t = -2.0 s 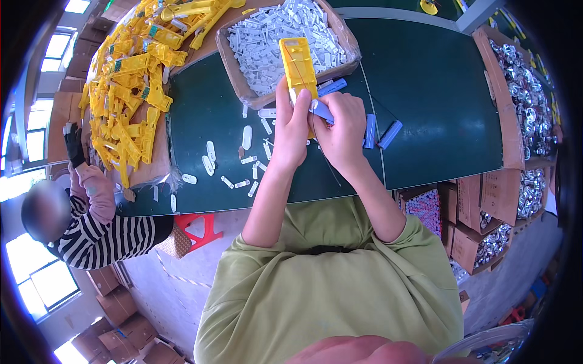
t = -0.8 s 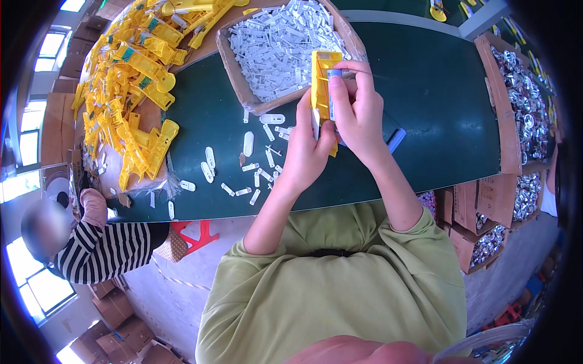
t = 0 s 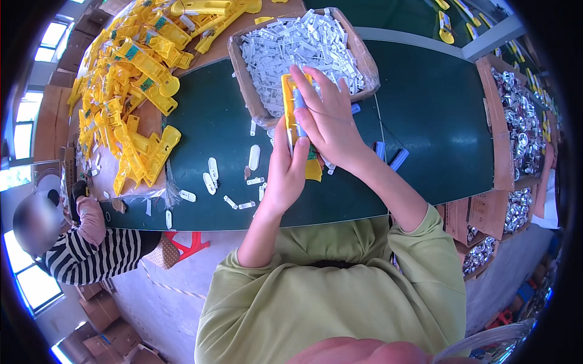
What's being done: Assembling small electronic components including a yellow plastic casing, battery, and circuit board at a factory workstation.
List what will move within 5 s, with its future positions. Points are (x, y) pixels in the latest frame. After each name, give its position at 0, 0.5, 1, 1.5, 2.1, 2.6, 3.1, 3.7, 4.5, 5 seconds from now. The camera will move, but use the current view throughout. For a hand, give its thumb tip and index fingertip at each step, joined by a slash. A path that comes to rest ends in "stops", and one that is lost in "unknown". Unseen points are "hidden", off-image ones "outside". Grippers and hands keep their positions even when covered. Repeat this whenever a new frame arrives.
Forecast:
yellow plastic casing: (297, 123) (270, 115) (311, 144) (330, 162) (335, 153) (329, 127) (353, 47) (412, 20) (445, 28) (445, 28)
blue cylindrical battery: (300, 109) (280, 115) (323, 164) (333, 167) (340, 154) (330, 125) (359, 33) (414, 14) (417, 10) (417, 10)
small white plastic clip: hidden (324, 47) (352, 134) (388, 132) (347, 110) (331, 83) (340, 0) hidden hidden hidden
yellow plastic casing: (148, 65) (148, 65) (148, 65) (148, 65) (148, 65) (148, 65) (148, 65) (157, 89) (209, 152) (202, 107)
left hand: (300, 139)/(295, 114) (277, 136)/(278, 115) (308, 188)/(295, 145) (323, 196)/(312, 151) (328, 185)/(317, 142) (329, 154)/(321, 120) (300, 87)/(274, 55) (164, 104)/(145, 100) (82, 149)/(94, 139) (102, 141)/(97, 150)
right hand: (300, 111)/(294, 72) (334, 53)/(330, 52) (350, 136)/(350, 122) (394, 128)/(408, 116) (361, 103)/(370, 101) (348, 98)/(329, 77) (354, 24)/(346, 1) outside/(425, 2) (200, 135)/(194, 106) (225, 101)/(202, 94)

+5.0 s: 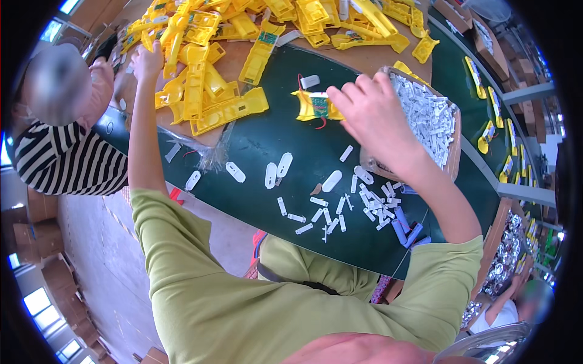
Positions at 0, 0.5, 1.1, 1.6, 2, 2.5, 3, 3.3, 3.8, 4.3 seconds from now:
yellow plastic casing: (333, 106) (468, 115) (495, 148) (447, 181) (449, 210) (443, 218) (430, 209) (434, 204) (433, 184) (436, 200)
white wired module: (310, 81) (390, 179) (455, 227) (478, 215) (449, 179) (445, 168) (425, 151) (429, 146) (423, 111) (437, 136)
left hand: (159, 41)/(145, 47) (444, 130)/(445, 115) (451, 168)/(455, 136) (418, 195)/(422, 183) (415, 223)/(427, 197) (420, 222)/(420, 220) (407, 221)/(420, 187) (414, 219)/(425, 185) (417, 185)/(419, 164) (425, 210)/(431, 192)
right hand: (350, 116)/(339, 94) (488, 140)/(495, 110) (467, 273)/(484, 238) (483, 250)/(484, 233) (480, 199)/(465, 191) (477, 220)/(458, 183) (414, 229)/(421, 221) (416, 216)/(416, 224) (417, 220)/(424, 218) (418, 244)/(425, 239)

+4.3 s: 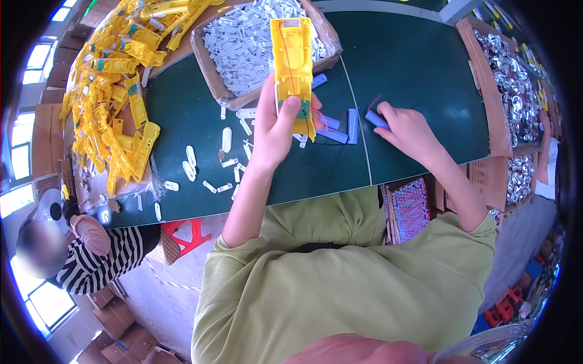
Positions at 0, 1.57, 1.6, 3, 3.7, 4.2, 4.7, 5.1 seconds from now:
yellow plastic casing: (293, 75) (289, 77) (288, 76) (244, 98) (234, 102) stops
white wired module: (291, 24) (276, 29) (275, 28) hidden hidden hidden hidden hidden
blue cylindrical battery: (377, 120) (337, 115) (339, 113) (245, 92) (235, 99) (241, 100) stops
small white plastic clip: hidden hidden hidden hidden hidden (297, 37) (282, 136) hidden
left hand: (295, 93)/(297, 71) (296, 94)/(288, 69) (295, 95)/(287, 68) (245, 117)/(241, 94) (235, 123)/(230, 100) stops
right hand: (382, 131)/(384, 120) (324, 116)/(327, 92) (329, 115)/(332, 88) (309, 23)/(309, 20) (287, 27)/(285, 24) (301, 43)/(302, 37) (291, 138)/(292, 132) (293, 43)/(284, 41)

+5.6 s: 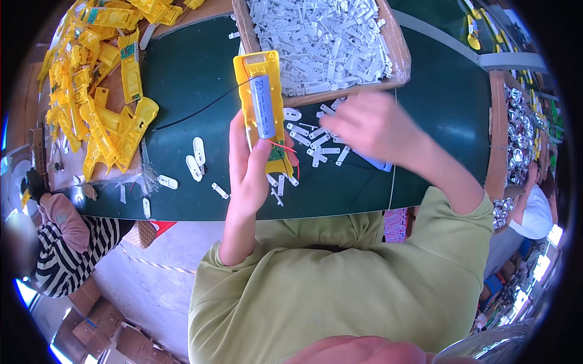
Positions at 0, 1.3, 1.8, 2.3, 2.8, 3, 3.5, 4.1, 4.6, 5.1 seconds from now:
yellow plastic casing: (262, 109) (258, 132) (241, 108) (296, 136) (349, 151) (348, 150) (348, 159) (351, 155) (347, 149) (349, 146)
blue cylindrical battery: (263, 106) (257, 131) (241, 107) (298, 138) (351, 151) (351, 148) (354, 179) (353, 176) (354, 164) (354, 158)
small white plastic clip: hidden hidden (332, 43) (391, 77) (397, 91) (393, 84) (385, 132) (390, 168) (371, 123) (382, 121)
left hand: (266, 140)/(260, 104) (253, 154)/(243, 118) (245, 143)/(241, 110) (287, 165)/(279, 127) (329, 174)/(326, 128) (327, 170)/(324, 126) (318, 182)/(308, 135) (324, 182)/(312, 138) (325, 180)/(312, 135) (321, 175)/(312, 128)
right hand: (341, 130)/(334, 122) (323, 127)/(309, 117) (340, 44)/(341, 42) (414, 85)/(378, 77) (385, 107)/(384, 97) (388, 86)/(385, 73) (383, 138)/(400, 130) (390, 154)/(411, 160) (377, 135)/(386, 132) (373, 124)/(382, 114)

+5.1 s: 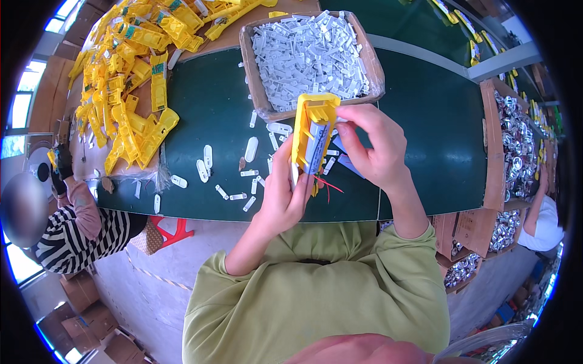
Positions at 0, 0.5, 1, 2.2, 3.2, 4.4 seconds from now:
yellow plastic casing: (312, 138) (321, 150) (322, 154) (349, 112) (425, 30) (425, 30)
blue cylindrical battery: (315, 147) (324, 167) (326, 170) (353, 109) (429, 27) (429, 27)
small white plastic clip: (341, 119) (361, 143) (349, 137) (353, 64) hidden hidden
yellow plastic casing: hidden hidden hidden hidden (236, 16) (295, 25)
left hand: (302, 174)/(294, 135) (308, 183)/(296, 145) (309, 185)/(295, 145) (335, 133)/(332, 102) (222, 55)/(215, 41) (277, 63)/(300, 44)
right hand: (338, 125)/(334, 111) (362, 141)/(382, 136) (355, 147)/(371, 134) (346, 87)/(349, 54) (275, 41)/(274, 22) (345, 133)/(335, 116)

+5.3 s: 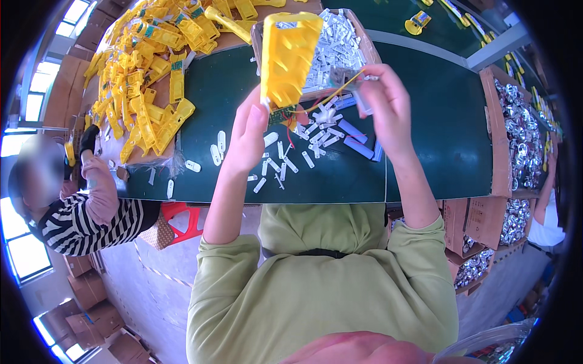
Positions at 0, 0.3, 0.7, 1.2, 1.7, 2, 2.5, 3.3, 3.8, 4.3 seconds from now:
yellow plastic casing: (288, 68) (267, 64) (209, 48) (257, 58) (256, 50) (312, 66) (355, 123) (341, 102) (334, 81) (318, 88)
white wired module: (363, 100) (349, 92) (326, 91) (332, 90) (414, 127) (374, 61) (382, 96) (349, 65) (337, 45) (320, 46)
small green circuit board: (340, 77) hidden hidden hidden (340, 158) stops
left hand: (251, 97)/(289, 86) (233, 105)/(283, 87) (178, 73)/(247, 56) (234, 68)/(276, 79) (232, 69)/(272, 55) (298, 100)/(315, 87) (330, 138)/(342, 140) (330, 121)/(333, 95) (330, 97)/(329, 80) (320, 104)/(322, 84)
right hand: (361, 83)/(355, 76) (341, 99)/(339, 82) (340, 87)/(341, 77) (331, 86)/(326, 88) (429, 147)/(398, 89) (382, 43)/(358, 61) (399, 83)/(356, 86) (345, 121)/(351, 127) (334, 118)/(341, 118) (372, 134)/(365, 124)

